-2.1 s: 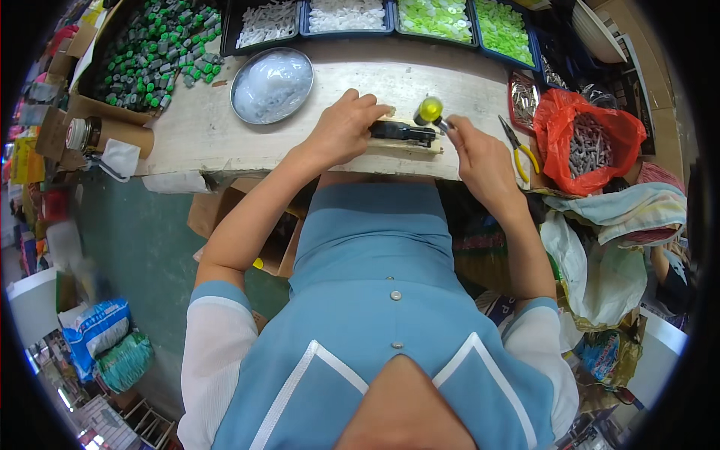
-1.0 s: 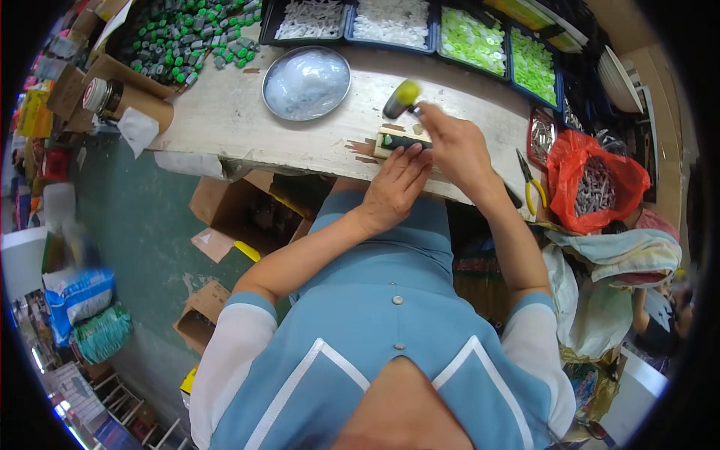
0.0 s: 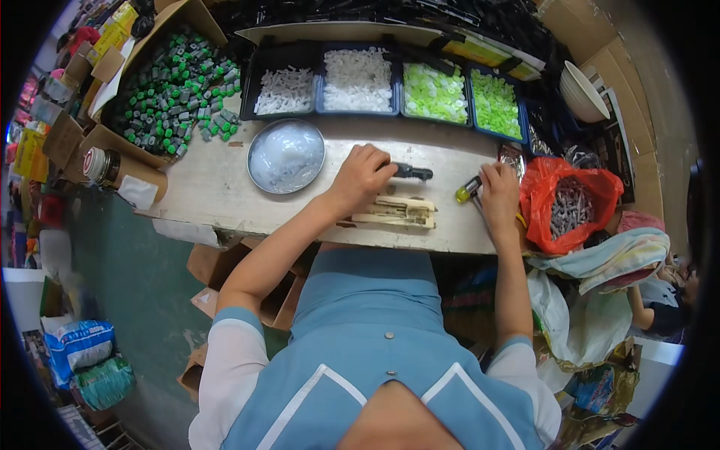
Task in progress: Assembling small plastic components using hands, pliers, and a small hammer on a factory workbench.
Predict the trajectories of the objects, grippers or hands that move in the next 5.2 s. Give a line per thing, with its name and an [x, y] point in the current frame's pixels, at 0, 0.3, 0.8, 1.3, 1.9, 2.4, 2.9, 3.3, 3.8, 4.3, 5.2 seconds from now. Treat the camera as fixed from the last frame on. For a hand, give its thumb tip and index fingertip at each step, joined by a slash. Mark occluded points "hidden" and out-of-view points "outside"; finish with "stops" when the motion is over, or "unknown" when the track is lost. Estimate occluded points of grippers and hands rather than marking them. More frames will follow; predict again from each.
assembled black plastic toy body: [405, 171] [408, 131] [400, 129] stops
black plastic base shell: hidden hidden [443, 47] [427, 95] [410, 197] [392, 201] [373, 209] [387, 212] [390, 211] [405, 213] [405, 213]
grey and green motor: hidden hidden hidden [217, 142] [214, 180] [209, 181] [210, 186] [362, 204] stops
grey and green motor: hidden hidden hidden [227, 140] [223, 154] stops
left hand: [381, 179]/[391, 171] [397, 146]/[396, 142] [238, 133]/[235, 125] [228, 147]/[218, 136] [222, 180]/[218, 168] [212, 185]/[207, 174] [216, 186]/[209, 180] [362, 212]/[364, 199] [365, 205]/[361, 203] [368, 173]/[363, 166] [361, 79]/[362, 76]
right hand: [482, 173]/[482, 167] [437, 72]/[431, 61] [447, 63]/[442, 53] [446, 96]/[431, 85] [427, 200]/[413, 189] [403, 222]/[397, 203] [397, 220]/[374, 207] [390, 212]/[386, 188] [393, 206]/[391, 190] [452, 169]/[451, 158] [516, 167]/[516, 162]

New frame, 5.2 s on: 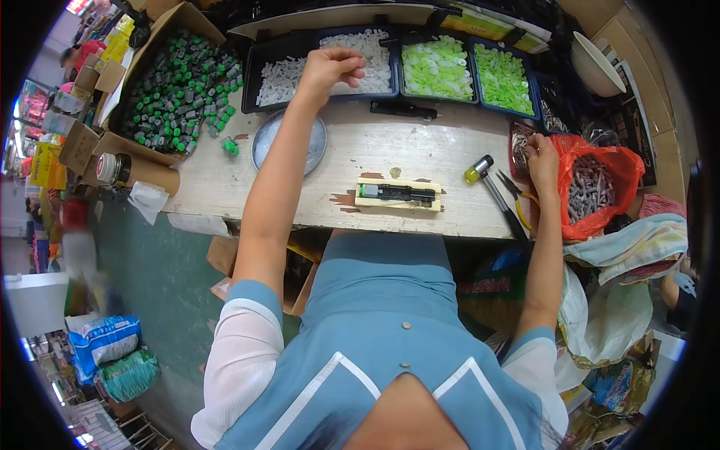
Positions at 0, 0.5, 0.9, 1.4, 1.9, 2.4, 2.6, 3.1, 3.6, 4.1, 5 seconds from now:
small white plastic gear: hidden [397, 162] [401, 175] [396, 171] [391, 175] [388, 178] [394, 174] [380, 179] hidden hidden hidden
thin metal axle pin: hidden hidden hidden hidden hidden hidden hidden hidden hidden [433, 155] [476, 162]
left hand: [359, 61]/[361, 59] [389, 161]/[398, 154] [389, 173]/[398, 166] [385, 172]/[393, 162] [385, 179]/[390, 168] [387, 183]/[391, 172] [387, 183]/[387, 170] [377, 187]/[379, 174] [386, 195]/[382, 178] [383, 189]/[381, 176] [429, 67]/[427, 66]
right hand: [532, 147]/[531, 141] [440, 162]/[440, 156] [408, 172]/[411, 168] [407, 174]/[408, 168] [401, 172]/[395, 163] [395, 181]/[396, 174] [400, 178]/[401, 176] [397, 187]/[392, 184] [396, 188]/[391, 181] [440, 163]/[440, 157] [480, 163]/[479, 158]

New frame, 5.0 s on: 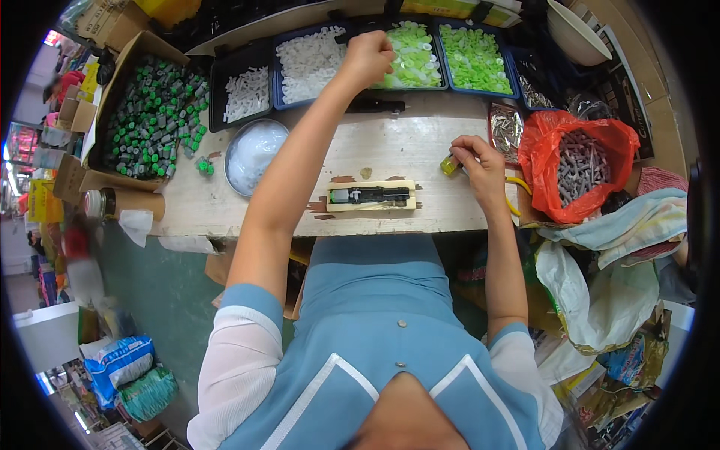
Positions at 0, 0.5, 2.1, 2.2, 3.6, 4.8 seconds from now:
small green plastic gear: [390, 51] [380, 173] hidden hidden hidden hidden
small green plastic gear: hidden hidden hidden hidden [470, 68] [382, 171]
thin metal axle pin: [452, 151] [385, 166] hidden hidden hidden hidden
left hand: [391, 57]/[390, 55] [374, 176]/[375, 169] [365, 200]/[366, 184] [363, 199]/[366, 183] [475, 62]/[474, 61] [374, 174]/[377, 166]
right hand: [456, 151]/[455, 147] [393, 158]/[389, 160] [405, 182]/[400, 175] [417, 177]/[414, 170] [510, 137]/[509, 132] [392, 170]/[391, 166]

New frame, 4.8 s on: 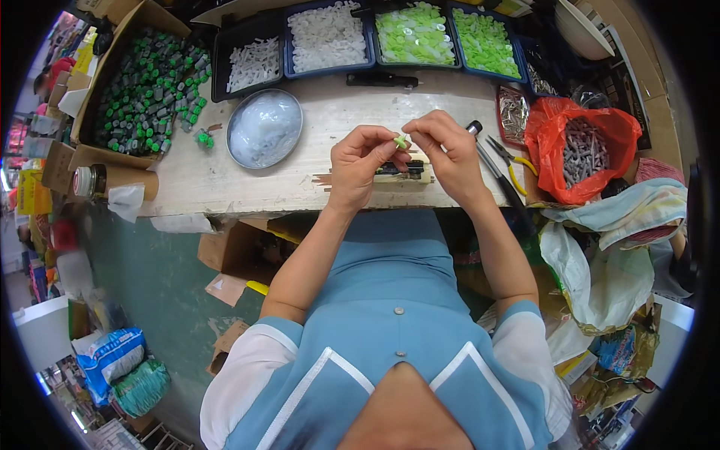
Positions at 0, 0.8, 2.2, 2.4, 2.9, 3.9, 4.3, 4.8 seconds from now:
small green plastic gear: [402, 142] [381, 163] [380, 167] [380, 167] [380, 167] [380, 167] [380, 167] hidden
small white plastic lever: hidden hidden hidden hidden [246, 62] [276, 127] [335, 145] [361, 154]
grey plastic lever: hidden hidden hidden hidden hidden [544, 139] [383, 151] [373, 152]
left hand: [392, 144]/[395, 137] [377, 172]/[374, 166] [310, 89]/[304, 79] [264, 55]/[268, 49] [246, 61]/[246, 52] [276, 132]/[276, 124] [330, 145]/[335, 138] [355, 146]/[359, 143]
right hand: [411, 141]/[410, 137] [397, 169]/[398, 168] [570, 145]/[574, 131] [570, 139]/[574, 131] [570, 148]/[569, 141] [531, 144]/[532, 127] [390, 161]/[385, 147] [389, 164]/[383, 153]

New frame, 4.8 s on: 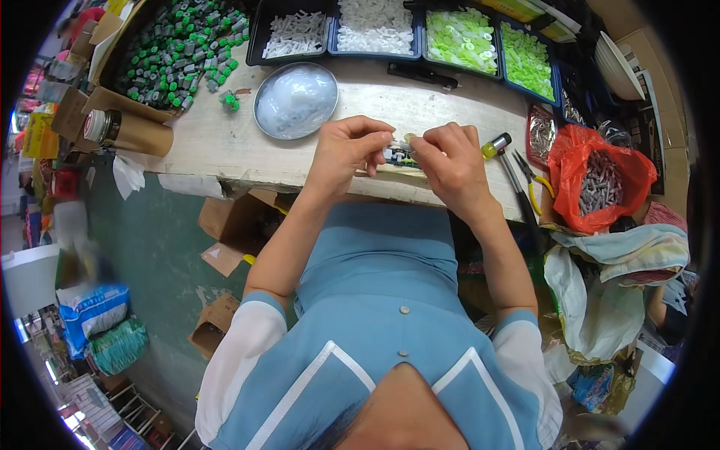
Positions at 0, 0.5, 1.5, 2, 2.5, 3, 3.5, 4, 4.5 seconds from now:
grey plastic lever: [407, 143] [450, 162] [429, 159] [427, 159] [427, 161] [428, 159] [435, 164] [435, 164] hidden
left hand: [390, 134]/[393, 131] [401, 162]/[402, 143] [407, 167]/[410, 147] [407, 166]/[409, 151] [407, 167]/[408, 165] [410, 164]/[408, 164] [407, 171]/[407, 167] [409, 178]/[411, 174] [403, 172]/[401, 144]
right hand: [420, 158]/[417, 146] [453, 171]/[453, 154] [445, 166]/[442, 153] [442, 164]/[442, 151] [453, 176]/[443, 163] [457, 176]/[443, 165] [472, 58]/[466, 46] outside [443, 105]/[441, 75]

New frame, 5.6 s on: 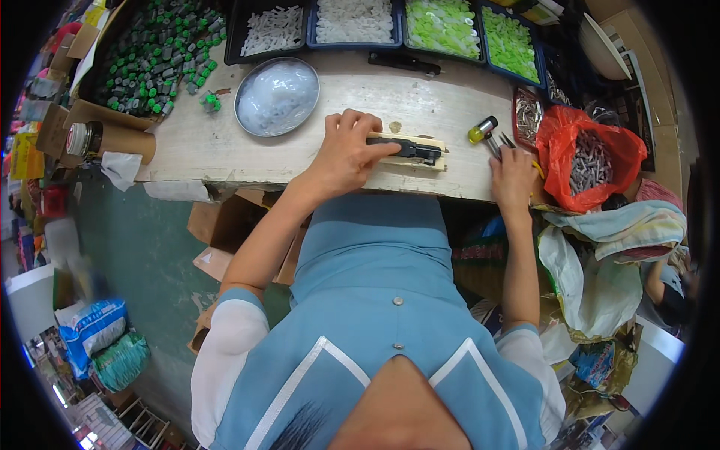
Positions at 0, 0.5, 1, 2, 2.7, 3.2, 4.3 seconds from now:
small hammer with yellow head: [495, 151] [451, 164] [453, 149] [420, 133] [392, 125] [487, 150] [488, 156]
black plastic base shell: [409, 154] hidden hidden hidden hidden [411, 144] [409, 73]
black plastic cover shell: [405, 146] [409, 148] [410, 150] [398, 149] [383, 144] [411, 137] [407, 68]
left hand: [370, 156]/[400, 145] [363, 149]/[402, 150] [367, 149]/[405, 151] [369, 151]/[383, 124] [397, 186]/[407, 168] [385, 142]/[396, 132] [214, 91]/[213, 88]
right hand: [498, 156]/[502, 147] [460, 169]/[460, 160] [451, 170]/[455, 165] [426, 134]/[426, 134] [398, 130]/[403, 128] [493, 146]/[493, 134] outside

